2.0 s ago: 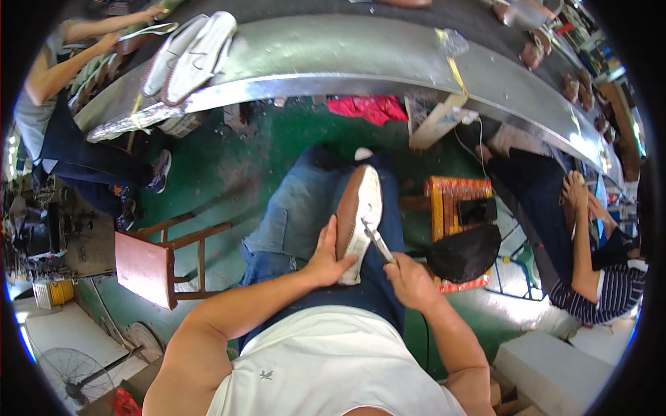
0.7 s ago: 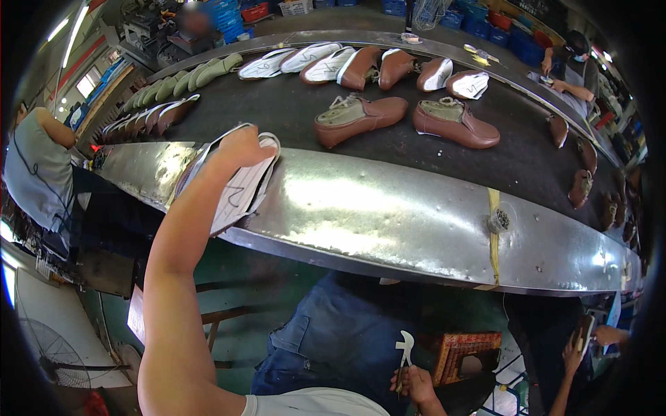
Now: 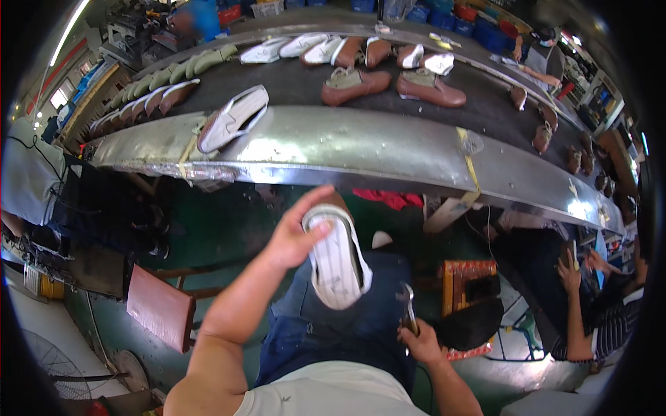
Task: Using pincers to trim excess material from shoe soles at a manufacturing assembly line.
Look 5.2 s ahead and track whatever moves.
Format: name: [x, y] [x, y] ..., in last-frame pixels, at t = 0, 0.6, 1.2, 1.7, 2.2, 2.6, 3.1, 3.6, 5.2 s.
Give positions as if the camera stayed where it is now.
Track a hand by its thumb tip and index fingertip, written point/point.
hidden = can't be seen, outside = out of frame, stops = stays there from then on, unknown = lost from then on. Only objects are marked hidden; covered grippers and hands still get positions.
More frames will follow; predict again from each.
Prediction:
metal lasting pincers: [409, 310] [389, 322] [378, 302] [374, 287] [396, 305] [401, 331] [378, 327] [391, 304] [424, 322]
brown shoe with white insole marked 2: [335, 253] [361, 313] [354, 307] [351, 303] [368, 301] [381, 303] [373, 302] [379, 298] [381, 285]
left hand: [330, 226]/[328, 189] [360, 295]/[361, 265] [350, 281]/[354, 261] [343, 281]/[344, 255] [349, 317]/[353, 278] [365, 332]/[359, 295] [348, 294]/[358, 294] [358, 298]/[357, 286] [367, 304]/[373, 254]
right hand: [404, 328]/[401, 328] [387, 340]/[382, 338] [384, 318]/[388, 311] [375, 307]/[386, 301] [386, 318]/[390, 315] [409, 347]/[412, 327] [385, 344]/[390, 338] [399, 326]/[406, 304] [417, 333]/[413, 332]

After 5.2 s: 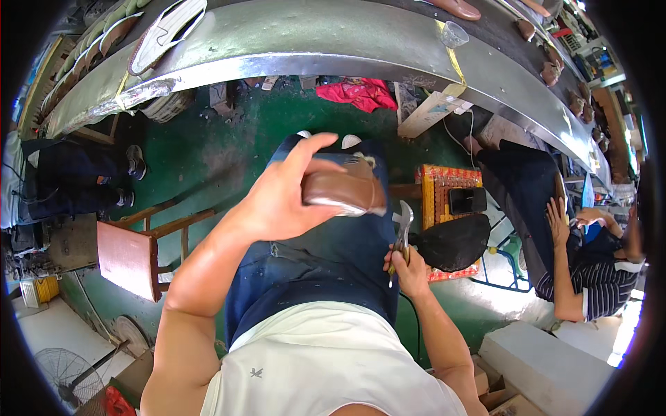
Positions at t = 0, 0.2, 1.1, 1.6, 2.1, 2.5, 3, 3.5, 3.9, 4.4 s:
metal lasting pincers: [402, 237] [394, 238] [356, 238] [363, 224] [363, 236] [389, 206] [367, 199] [363, 225] [350, 246] [378, 220]
brown shoe with white insole marked 2: [344, 189] [339, 220] [345, 218] [345, 218] [350, 220] [351, 222] [349, 221] [346, 223] [346, 220] [327, 57]
left hand: [326, 215]/[329, 149] [367, 186]/[350, 163] [336, 212]/[335, 192] [341, 217]/[333, 186] [341, 220]/[354, 194] [346, 219]/[359, 200] [343, 219]/[336, 189] [331, 251]/[324, 214] [330, 250]/[323, 208] [295, 74]/[297, 52]
right hand: [394, 251]/[389, 249] [387, 263]/[384, 250] [356, 256]/[361, 248] [360, 241]/[360, 246] [361, 248]/[355, 253] [385, 225]/[383, 235] [374, 220]/[378, 229] [370, 243]/[378, 244] [361, 261]/[368, 259] [386, 231]/[374, 243]

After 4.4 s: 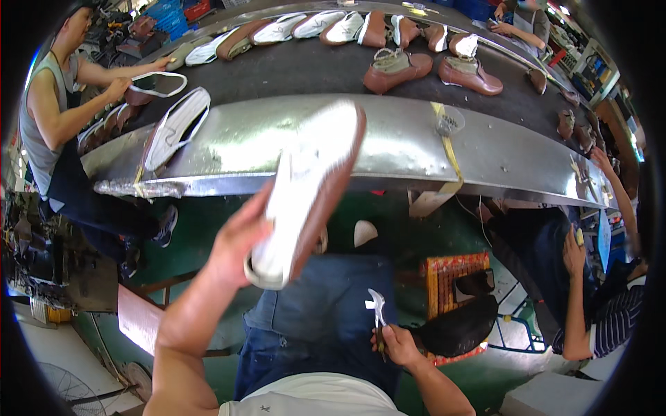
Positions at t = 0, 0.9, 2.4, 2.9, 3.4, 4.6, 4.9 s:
metal lasting pincers: [378, 317] hidden [370, 282] [372, 308] [379, 288] [325, 339] [363, 316]
brown shoe with white insole marked 2: [306, 194] [359, 63] stops
brown shoe with white insole marked 2: [177, 129] [177, 129] [177, 129] [156, 143] [323, 335] [301, 330] [302, 328]
left hand: [274, 222]/[283, 181] [328, 34]/[315, 40] [187, 164]/[173, 154] [148, 161]/[153, 165] [322, 339]/[325, 311] [296, 307]/[301, 283] [291, 302]/[296, 277]

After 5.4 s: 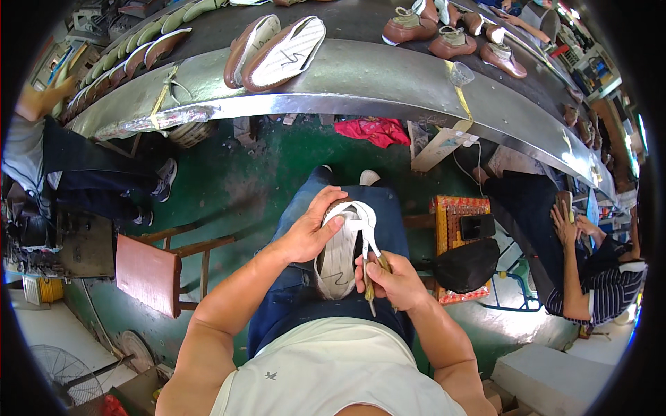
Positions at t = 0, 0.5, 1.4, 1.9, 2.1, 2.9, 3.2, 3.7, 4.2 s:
metal lasting pincers: [369, 248] [361, 233] [382, 218] [404, 254] [386, 267] [377, 237] [388, 245] [386, 227] [386, 247]
brown shoe with white insole marked 2: [341, 250] [336, 248] [333, 240] [366, 244] [374, 246] [366, 238] [370, 238] stops
left hand: [341, 222]/[344, 196] [330, 219]/[334, 197] [318, 237]/[312, 215] [347, 268]/[354, 229] [351, 274]/[352, 234] [346, 231]/[348, 223] [360, 245]/[365, 222] [363, 253]/[364, 227] [356, 273]/[348, 233]
right hand: [367, 266]/[359, 266] [362, 252]/[367, 245] [362, 246]/[373, 240] [402, 275]/[403, 270] [398, 283]/[400, 264] [387, 257]/[391, 243] [392, 262]/[398, 254] [386, 235]/[395, 235] [390, 265]/[393, 266]

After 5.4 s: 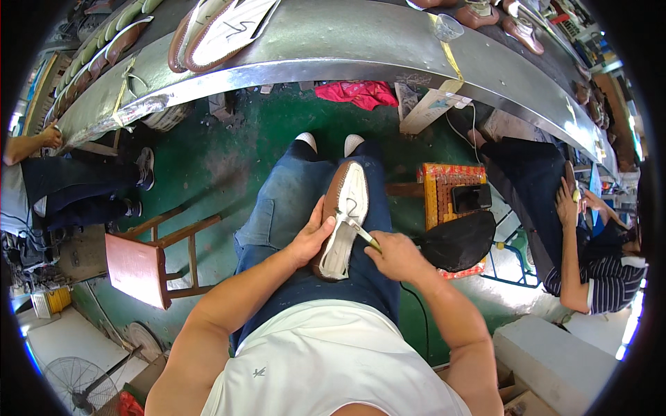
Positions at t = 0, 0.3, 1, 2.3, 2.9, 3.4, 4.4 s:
metal lasting pincers: [363, 233] [370, 214] [378, 221] [385, 222] [394, 204] [387, 215] [364, 217]
brown shoe with white insole marked 2: [342, 219] [345, 215] [348, 215] [348, 89] outside outside outside
brown shoe with white insole marked 4: [230, 33] [230, 33] [230, 33] [230, 33] [230, 33] [253, 28] [325, 222]
left hand: [332, 216]/[326, 197] [347, 216]/[330, 187] [344, 218]/[347, 188] [333, 100]/[327, 69] outside [300, 3]/outside [322, 190]/[324, 158]
right hand: [368, 251]/[375, 245] [382, 239]/[387, 221] [379, 235]/[377, 242] [389, 230]/[379, 240] [401, 210]/[387, 224] [393, 221]/[380, 232] [363, 243]/[359, 247]

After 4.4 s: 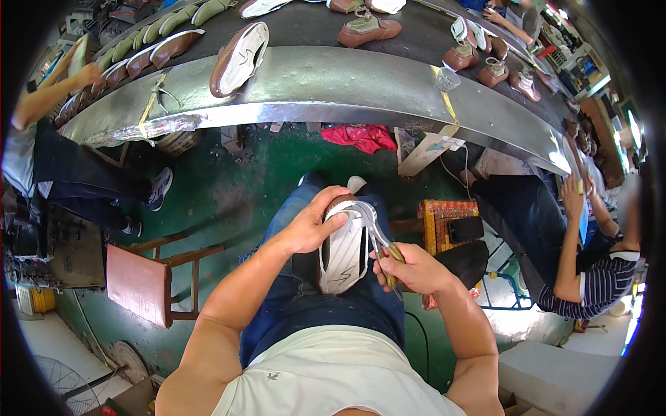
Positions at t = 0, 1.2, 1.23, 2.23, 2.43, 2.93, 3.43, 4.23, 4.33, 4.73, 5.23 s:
metal lasting pincers: [380, 241] [374, 224] [375, 215] [385, 236] [385, 243] [374, 272] [367, 268] [391, 217] [388, 219] [387, 236] [395, 256]
brown shoe with white insole marked 4: [344, 245] [340, 237] [341, 236] [348, 243] [349, 247] [362, 248] stops
left hand: [345, 217]/[346, 190] [340, 216]/[338, 183] [338, 216]/[333, 181] [331, 232]/[337, 228] [334, 256]/[347, 239] [342, 277]/[336, 241] [333, 240]/[332, 233] [358, 253]/[369, 230] [358, 254]/[369, 231] [358, 262]/[370, 239] [342, 281]/[343, 236]
right hand: [379, 263]/[375, 267] [369, 240]/[372, 233] [374, 238]/[376, 233] [365, 258]/[370, 254] [371, 268]/[373, 258] [386, 287]/[389, 272] [379, 287]/[384, 274] [395, 233]/[398, 229] [393, 232]/[396, 228] [389, 248]/[394, 245] [391, 271]/[390, 272]

